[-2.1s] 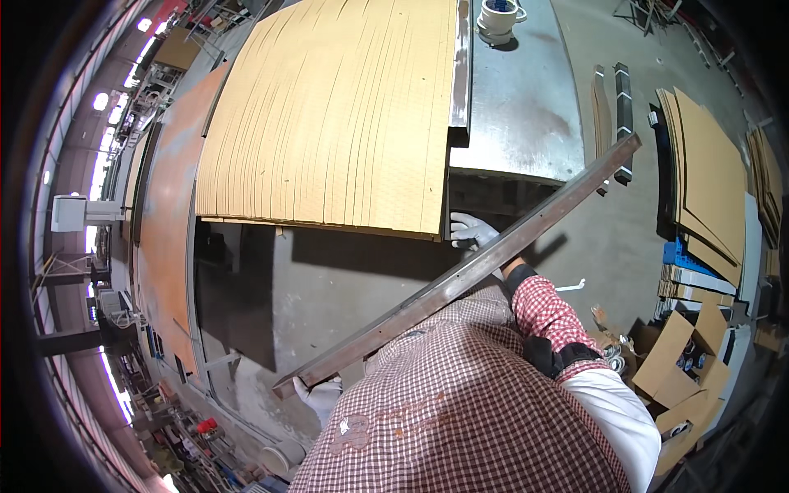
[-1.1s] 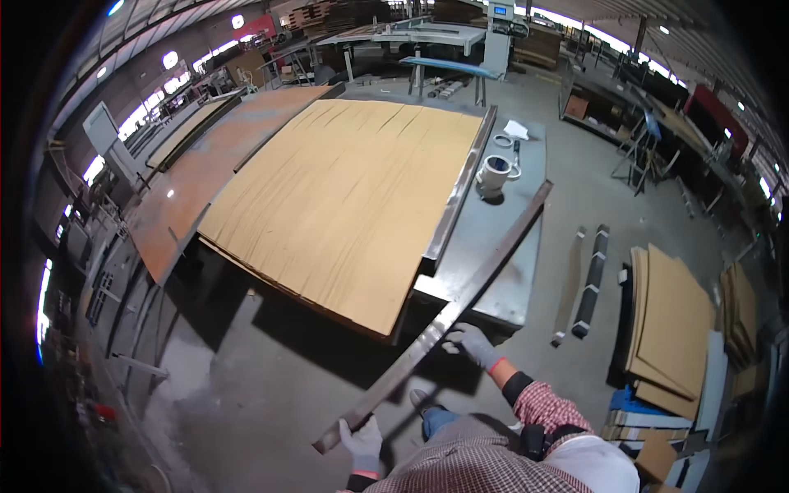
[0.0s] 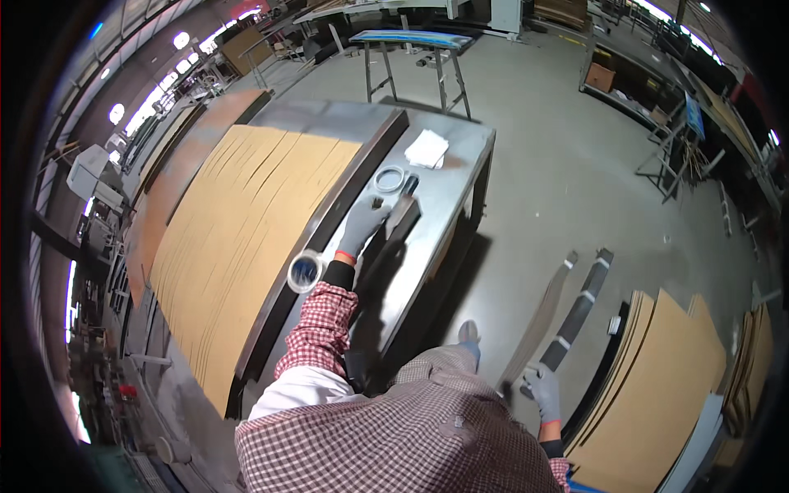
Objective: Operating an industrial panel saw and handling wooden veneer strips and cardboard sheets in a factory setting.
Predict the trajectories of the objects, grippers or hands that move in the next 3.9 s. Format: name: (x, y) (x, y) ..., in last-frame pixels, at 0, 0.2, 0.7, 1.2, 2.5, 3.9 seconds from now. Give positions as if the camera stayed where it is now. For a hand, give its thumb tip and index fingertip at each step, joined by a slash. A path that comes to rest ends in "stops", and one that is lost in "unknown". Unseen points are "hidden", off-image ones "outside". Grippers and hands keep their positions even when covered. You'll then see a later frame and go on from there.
long rusty square steel tube: (380, 253) (399, 215) (322, 333) stops
long rusty square steel tube: (318, 234) (318, 234) (318, 234) (318, 234) (285, 254) (288, 229)
long knife with black handle: hidden hidden hidden (412, 75) (352, 132) (367, 167)
left hand: (386, 208)/(379, 201) (403, 183)/(394, 183) (394, 212)/(392, 211) (455, 74)/(451, 71) (353, 191)/(336, 214) (319, 200)/(313, 207)
right hand: (528, 372)/(528, 366) (553, 316)/(549, 317) (545, 156)/(543, 158) (462, 69)/(455, 85) (357, 118)/(361, 125) (376, 153)/(376, 155)

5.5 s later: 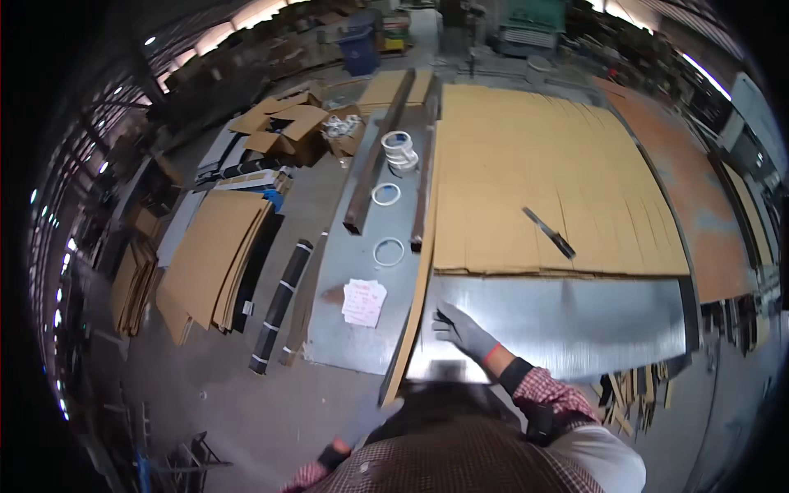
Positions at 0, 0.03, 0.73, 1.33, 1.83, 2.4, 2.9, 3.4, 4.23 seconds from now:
long rusty square steel tube: (424, 160) (424, 160) (424, 160) (424, 160) (424, 160) (424, 160) (424, 160) (414, 207) (425, 168)
long knife with black handle: (550, 233) (550, 233) (550, 233) (550, 233) (550, 233) (550, 233) (550, 233) (532, 224) hidden
bundle of tan and black strips: (423, 265) (426, 277) (569, 412) (684, 482) (680, 463) hidden hidden hidden hidden
left hand: (400, 392)/(390, 380) (386, 416)/(373, 401) (349, 457)/(337, 438) (529, 433)/(537, 405) (543, 438)/(534, 424) (510, 420)/(502, 409) (399, 254)/(392, 240) (416, 313)/(412, 302) (242, 257)/(244, 250)
right hand: (438, 305)/(430, 308) (437, 310)/(425, 314) (586, 459)/(573, 402) (694, 482)/(701, 476) (682, 443)/(691, 446) (596, 406)/(593, 404) (543, 364)/(539, 356) (545, 236)/(552, 223) (427, 239)/(436, 237)

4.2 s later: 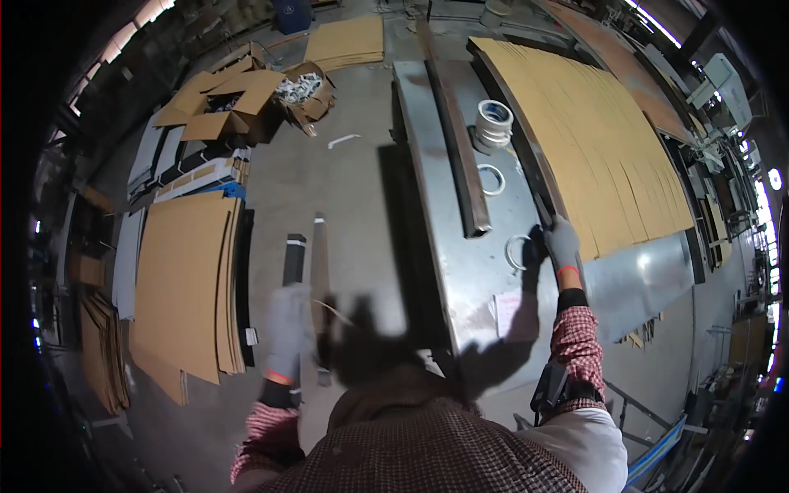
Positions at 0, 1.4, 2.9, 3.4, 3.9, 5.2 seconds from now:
long rusty square steel tube: (450, 117) (441, 90) (542, 63) (545, 86) (551, 76) (554, 89)
long rusty square steel tube: (530, 148) (520, 119) stops
wide stack of cut tan strips: (598, 142) (598, 142) (598, 142) (598, 142) (581, 138) (595, 161)
left hand: (310, 312)/(307, 300) (409, 52)/(413, 58) (594, 64)/(594, 75) (607, 94)/(604, 106) (618, 88)/(619, 100) (635, 106)/(634, 115)
right hand: (548, 228)/(555, 225) (434, 87)/(447, 88) (434, 66)/(433, 78) (416, 68)/(420, 78) (461, 64)/(450, 69) (450, 68)/(443, 82)

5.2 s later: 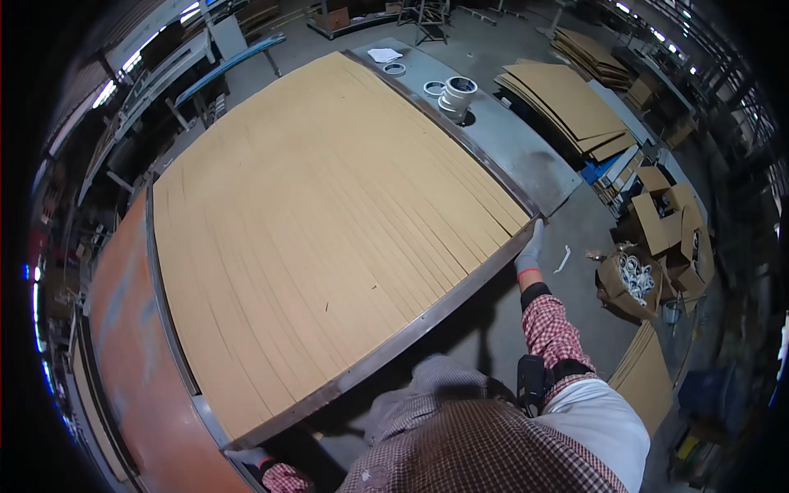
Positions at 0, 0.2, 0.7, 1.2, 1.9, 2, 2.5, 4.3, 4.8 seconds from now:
long rusty square steel tube: (401, 339) (407, 339) (418, 364) (409, 352) (408, 353) (397, 338) (394, 337) (386, 322) (377, 320)
wide stack of cut tan strips: (314, 228) (322, 224) (317, 225) (312, 224) (311, 219) (303, 216) (310, 211) (284, 179) (284, 172)
left hand: (224, 443)/(227, 436) (217, 451)/(217, 449) (212, 444)/(209, 442) (224, 453)/(223, 450) (211, 433)/(210, 432) (209, 443)/(210, 445) (214, 418)/(216, 420) (190, 411)/(191, 404) (194, 399)/(189, 400)
right hand: (552, 225)/(542, 221) (543, 206)/(537, 210) (565, 206)/(550, 204) (547, 194)/(537, 198) (551, 183)/(540, 184) (538, 182)/(531, 183) (537, 179)/(528, 179) (516, 166)/(508, 167) (514, 167)/(508, 166)

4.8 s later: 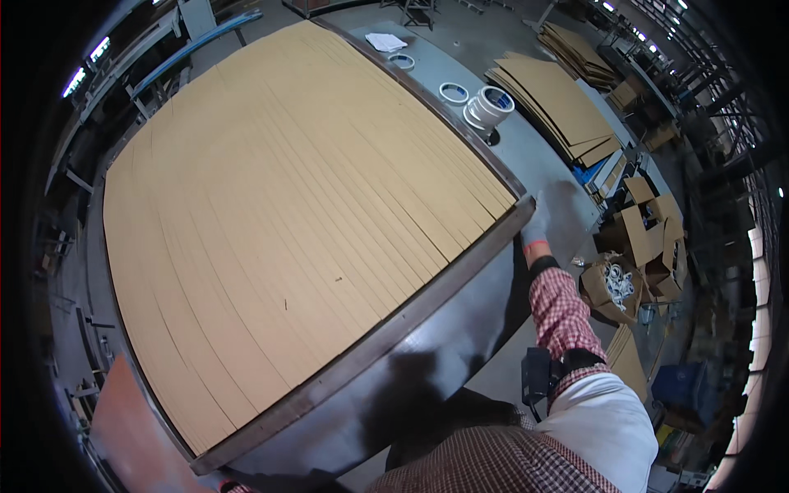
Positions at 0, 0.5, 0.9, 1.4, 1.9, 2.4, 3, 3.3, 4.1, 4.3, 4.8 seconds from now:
long rusty square steel tube: (376, 345) (375, 344) (432, 393) (406, 346) (246, 405) (246, 405) (246, 405) (246, 405) (246, 405) (246, 405) hidden
long rusty square steel tube: (427, 97) (427, 97) (427, 97) (427, 97) (385, 50) (387, 68) (389, 83) (399, 65) (373, 47) (369, 44) (352, 41)
long dark square steel tube: (115, 314) (115, 314) (115, 314) (115, 314) (115, 275) (112, 304) (110, 333) (110, 333) (110, 333) (110, 333) (105, 321)
wide stack of cut tan strips: (284, 222) (282, 220) (293, 220) (293, 220) (230, 153) (225, 176) (236, 223) (246, 210) (228, 199) (222, 205) (203, 205)
left hand: (192, 450)/(186, 449) (188, 443)/(181, 443) (202, 464)/(192, 464) (191, 445)/(192, 434) (144, 369)/(141, 367) (150, 361)/(151, 368) (153, 318)/(141, 313) (251, 319)/(239, 293) (229, 306)/(201, 279) (234, 310)/(206, 282) (112, 309)/(112, 331)
right hand: (540, 192)/(530, 188) (535, 183)/(526, 179) (547, 216)/(540, 214) (559, 182)/(555, 180) (456, 121)/(466, 121) (452, 147)/(461, 132) (463, 150)/(466, 138) (454, 133)/(461, 125) (420, 99)/(423, 93) (412, 92)/(413, 87) (400, 75)/(408, 72)

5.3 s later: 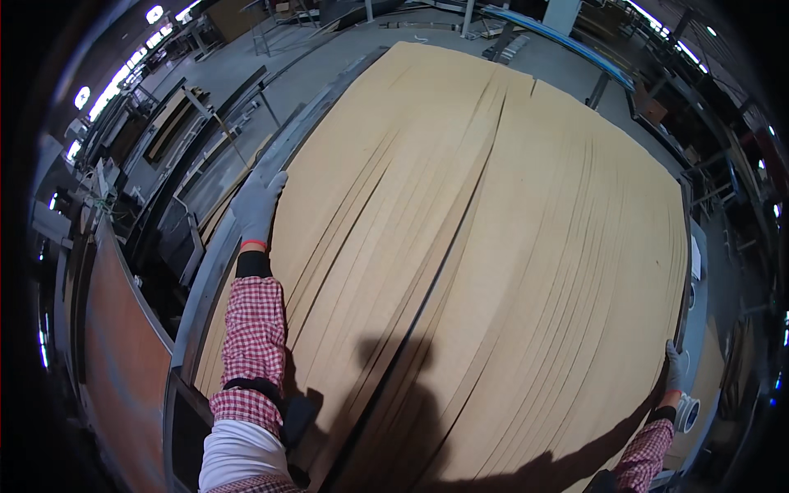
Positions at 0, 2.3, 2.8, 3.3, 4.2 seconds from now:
long rusty square steel tube: (685, 296) (651, 414) stops
long dark square steel tube: (274, 170) (262, 304) stops
wide stack of cut tan strips: (475, 246) (490, 326) (500, 339) (520, 351) (512, 335)
left hand: (285, 173)/(264, 169) (178, 329)/(185, 319) (196, 354)/(203, 338) (206, 349)/(205, 335) outside
right hand: (670, 340)/(672, 342) outside/(609, 484) outside/(603, 488) outside (652, 451)/(653, 442)

